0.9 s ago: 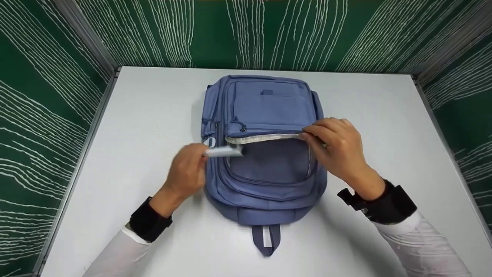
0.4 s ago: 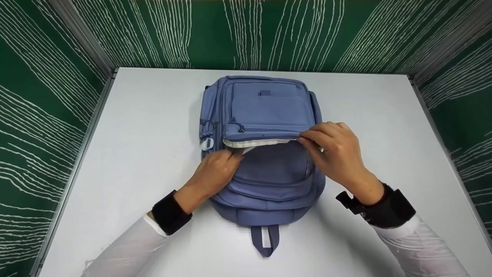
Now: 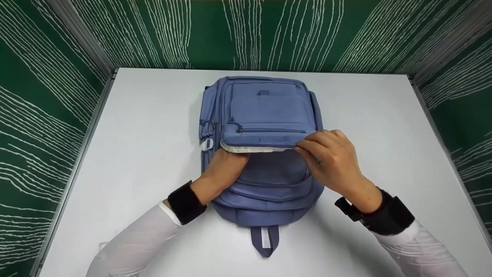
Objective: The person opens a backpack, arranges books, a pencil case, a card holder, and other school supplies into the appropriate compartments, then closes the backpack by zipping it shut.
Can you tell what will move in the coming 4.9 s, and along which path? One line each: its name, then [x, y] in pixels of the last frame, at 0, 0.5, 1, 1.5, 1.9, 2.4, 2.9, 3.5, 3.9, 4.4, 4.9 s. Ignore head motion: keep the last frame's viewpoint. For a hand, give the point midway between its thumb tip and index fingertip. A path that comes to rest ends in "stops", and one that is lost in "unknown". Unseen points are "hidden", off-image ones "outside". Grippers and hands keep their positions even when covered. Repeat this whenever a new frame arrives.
left hand: [259, 145] [267, 133] [270, 170] [271, 171] [265, 175] stops
right hand: [306, 145] [307, 149] [306, 156] [301, 173] [306, 171] [330, 135] [327, 135] [337, 147] [336, 162] [331, 184] [307, 198]

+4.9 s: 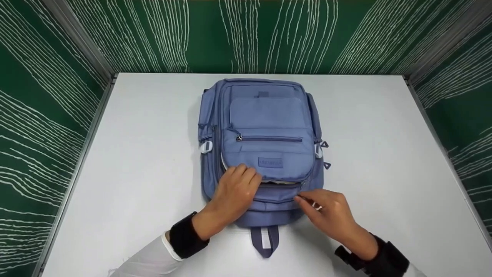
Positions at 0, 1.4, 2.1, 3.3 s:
left hand: [265, 175] [277, 196] [277, 190] [219, 161]
right hand: [306, 197] [276, 197] [288, 181] [290, 183]

